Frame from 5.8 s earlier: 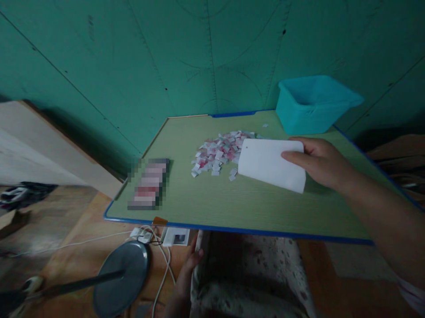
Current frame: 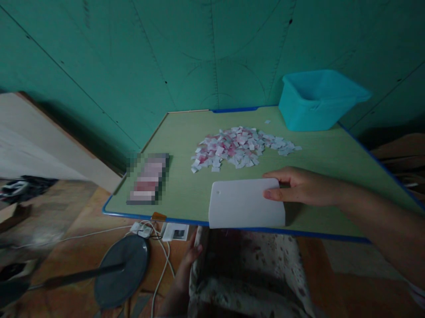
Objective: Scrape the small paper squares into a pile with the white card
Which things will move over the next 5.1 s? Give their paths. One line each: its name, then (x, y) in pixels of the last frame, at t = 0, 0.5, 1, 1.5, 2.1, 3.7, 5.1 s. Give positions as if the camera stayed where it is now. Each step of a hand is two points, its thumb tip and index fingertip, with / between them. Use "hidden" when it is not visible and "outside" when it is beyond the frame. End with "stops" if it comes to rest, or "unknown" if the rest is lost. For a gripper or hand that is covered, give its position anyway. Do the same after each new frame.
white card: (247, 203) (256, 159) (251, 170) (251, 172) (243, 196) (247, 174) (259, 151)
right hand: (264, 195)/(260, 198) (272, 156)/(267, 156) (267, 166)/(262, 166) (266, 168)/(262, 168) (259, 191)/(255, 194) (264, 171)/(259, 172) (272, 149)/(276, 155)

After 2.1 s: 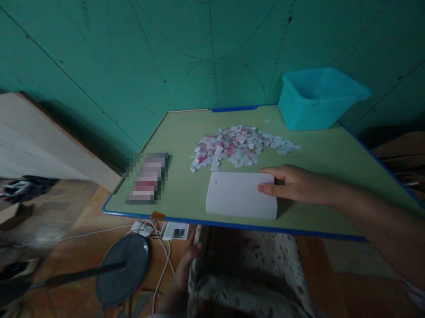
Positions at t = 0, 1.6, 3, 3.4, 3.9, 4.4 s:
white card: (242, 194) (246, 173) (258, 149) (255, 157) (261, 159) (266, 159)
pile of small paper squares: (234, 147) (234, 147) (234, 147) (219, 149) stops
right hand: (258, 190)/(254, 193) (262, 169)/(258, 171) (271, 148)/(275, 154) (268, 155)/(268, 156) (273, 152)/(271, 154) (277, 149)/(277, 154)

